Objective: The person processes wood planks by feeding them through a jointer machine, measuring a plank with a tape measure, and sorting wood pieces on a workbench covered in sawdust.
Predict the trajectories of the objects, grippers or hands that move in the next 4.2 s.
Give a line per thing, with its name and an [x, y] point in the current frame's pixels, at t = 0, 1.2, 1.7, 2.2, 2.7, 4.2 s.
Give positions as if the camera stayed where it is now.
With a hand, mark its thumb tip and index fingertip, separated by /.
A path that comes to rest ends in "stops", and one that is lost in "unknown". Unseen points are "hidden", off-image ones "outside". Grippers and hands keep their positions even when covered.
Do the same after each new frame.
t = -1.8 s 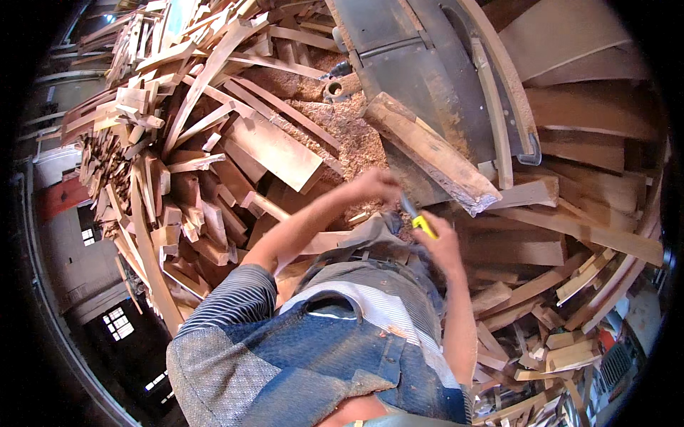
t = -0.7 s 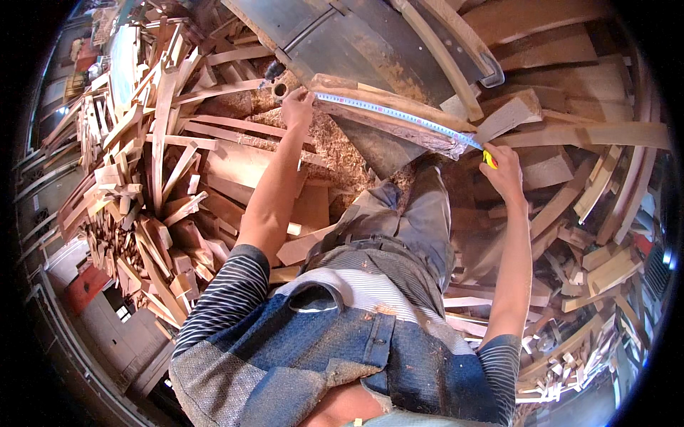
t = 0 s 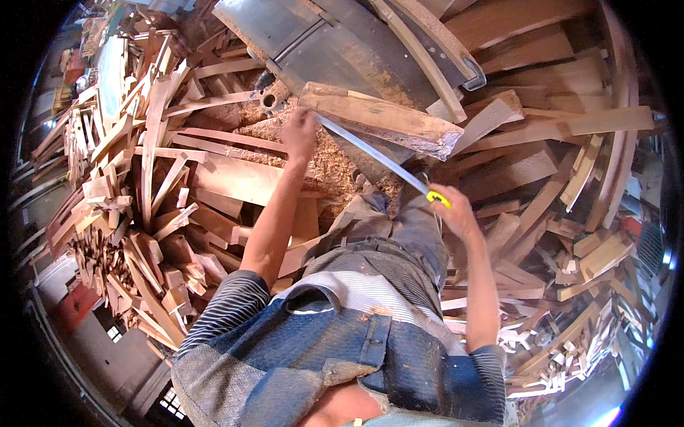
thick wooden plank with bark edge: [383, 121] [383, 121] [383, 121] [381, 118] [378, 115] [368, 148]
long square wooden stick: [423, 56] [423, 56] [423, 56] [424, 56] [452, 66] [438, 57]
left hand: [313, 114]/[311, 112] [377, 177]/[362, 172] [369, 187]/[352, 180] [389, 120]/[355, 130] [393, 104]/[358, 124] [338, 137]/[364, 123]
right hand: [433, 206]/[433, 187] [479, 239]/[478, 226] [489, 173]/[486, 171] [450, 110]/[455, 112] [484, 119]/[488, 121] [432, 189]/[431, 173]

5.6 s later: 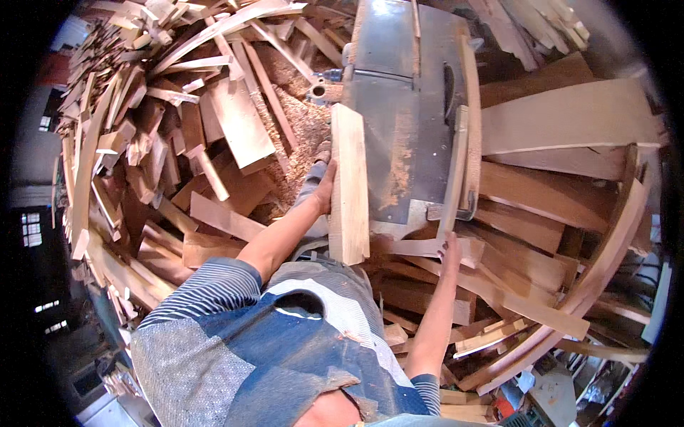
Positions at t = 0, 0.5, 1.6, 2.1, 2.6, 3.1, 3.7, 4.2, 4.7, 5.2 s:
thick wooden plank with bark edge: [349, 184] [349, 184] [349, 184] [348, 183] [348, 183] [348, 183] [375, 182] [386, 182] [383, 183] [379, 183]
long square wooden stick: [455, 176] [455, 175] [435, 211] [436, 212] [434, 211] [434, 210] [454, 186] [453, 177] stops
right hand: [453, 233]/[449, 232] [448, 234]/[441, 236] [412, 271]/[424, 274] [411, 273]/[425, 274] [409, 272]/[424, 273] [407, 272]/[423, 273] [437, 247]/[451, 249] [421, 250]/[427, 250] [386, 231]/[389, 232] [367, 259]/[363, 258]

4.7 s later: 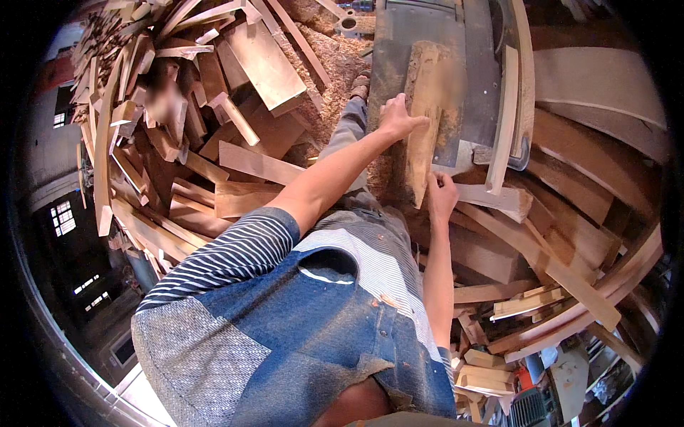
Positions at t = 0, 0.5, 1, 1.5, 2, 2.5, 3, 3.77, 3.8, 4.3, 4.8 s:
thick wooden plank with bark edge: [426, 120] [422, 120] [420, 118] [419, 118] [423, 125] [461, 149] [491, 158] [478, 161] [474, 162] [464, 191] [471, 218]
left hand: [428, 123]/[402, 98] [424, 121]/[399, 102] [421, 122]/[395, 98] [420, 120]/[396, 100] [438, 114]/[419, 108] [477, 146]/[457, 127] [488, 148]/[486, 144] [489, 134]/[483, 137] [485, 133]/[482, 140] [479, 130]/[493, 154] [466, 174]/[480, 208]
right hand: [430, 173]/[433, 175] [409, 203]/[405, 202] [417, 200]/[411, 198] [416, 199]/[410, 196] [416, 215]/[439, 211] [432, 233]/[458, 230] [466, 232]/[486, 234] [449, 231]/[469, 230] [442, 233]/[464, 232] [466, 241]/[477, 232] [473, 233]/[504, 226]

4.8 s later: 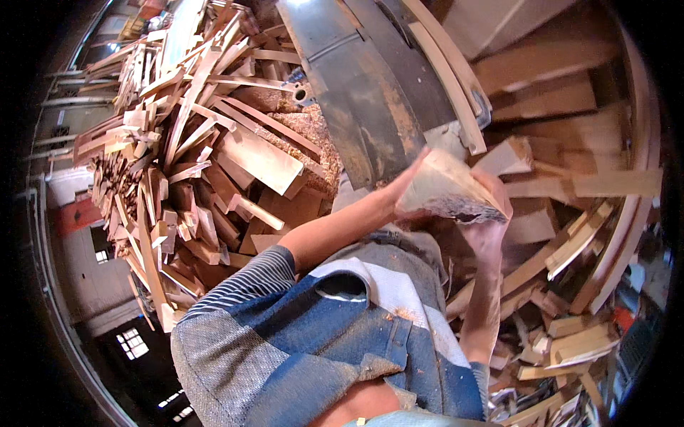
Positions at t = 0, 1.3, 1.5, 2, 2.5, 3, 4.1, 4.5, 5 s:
thick wooden plank with bark edge: [451, 190] [459, 133] [464, 126] [458, 113] [457, 115] [448, 119] [353, 146] [356, 139] [356, 139]
short wooden batten: hidden hidden hidden hidden hidden hidden [568, 239] [548, 254] [479, 179]
thin wooden strip: hidden hidden hidden hidden hidden hidden [578, 241] [558, 266] [496, 181]
left hand: [430, 157]/[460, 178] [463, 132]/[445, 118] [473, 127]/[448, 112] [465, 112]/[443, 100] [465, 114]/[447, 100] [462, 113]/[437, 101] [348, 142]/[343, 133] [420, 170]/[413, 142] [498, 192]/[494, 180]
right hand: [457, 201]/[477, 176] [478, 208]/[498, 192] [480, 202]/[502, 187] [475, 188]/[496, 171] [474, 188]/[495, 173] [460, 194]/[478, 181] [557, 249]/[559, 250] [508, 290]/[511, 283] [458, 256]/[466, 246]

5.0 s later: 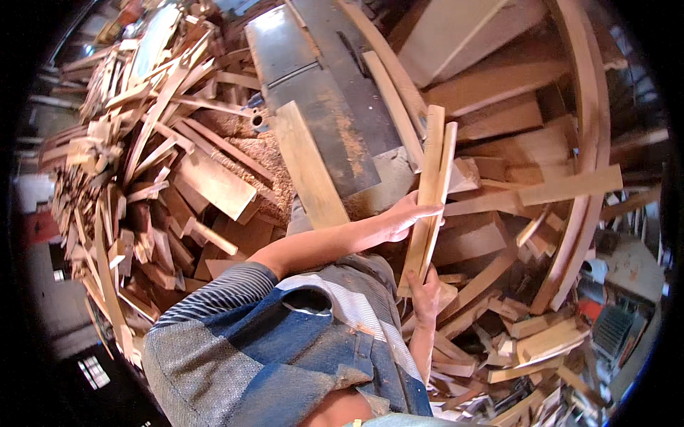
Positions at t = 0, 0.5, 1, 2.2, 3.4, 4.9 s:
short wooden batten: [424, 197] [379, 185] [372, 187] [351, 188] [375, 180] [361, 190]
thin wooden strip: [441, 197] [384, 178] [376, 182] [355, 184] [379, 178] [418, 151]
left hand: [443, 207]/[439, 197] [394, 181]/[392, 183] [384, 179]/[383, 182] [361, 181]/[360, 183] [387, 176]/[387, 179] [367, 181]/[367, 186]
right hand: [408, 271]/[416, 261] [390, 239]/[396, 227] [413, 201]/[425, 193] [424, 181]/[432, 169] [393, 234]/[400, 227] [433, 208]/[436, 205]

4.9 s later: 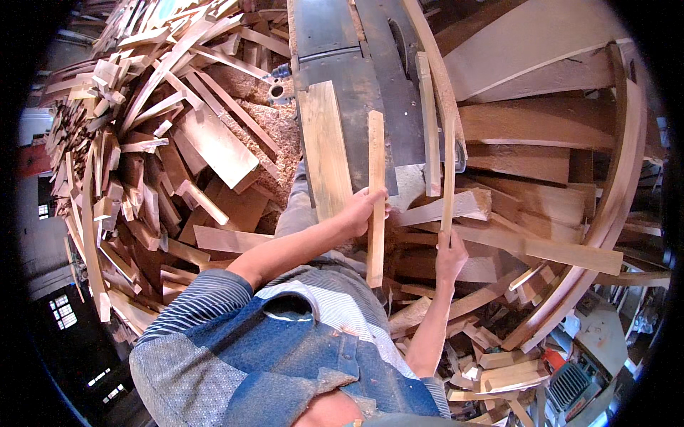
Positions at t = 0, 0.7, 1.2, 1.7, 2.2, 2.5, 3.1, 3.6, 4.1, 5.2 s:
short wooden batten: [376, 197] [378, 201] [383, 206] [384, 206] [387, 206] [385, 208] [382, 195] [362, 179] [367, 188] [316, 179]
thin wooden strip: [449, 179] [440, 195] [460, 210] [515, 301] [530, 277] [520, 284] stops
long thin wooden strip: [526, 276] [526, 276] [526, 276] [526, 276] [526, 276] [543, 274] [471, 296] [455, 278] [454, 214] [434, 112]
left hand: [385, 190]/[383, 194] [386, 194]/[386, 197] [389, 197]/[389, 200] [390, 198]/[390, 200] [394, 204]/[393, 205] [393, 207]/[392, 206] [393, 189]/[391, 191] [383, 192]/[377, 177] [387, 196]/[383, 189] [336, 187]/[333, 181]
right hand: [443, 233]/[445, 230] [428, 249]/[432, 244] [431, 260]/[437, 257] [468, 317]/[472, 319] [514, 271]/[518, 277] [520, 273]/[517, 276] [393, 316]/[400, 315] [386, 328]/[396, 330] [426, 289]/[438, 292] [445, 181]/[451, 178]

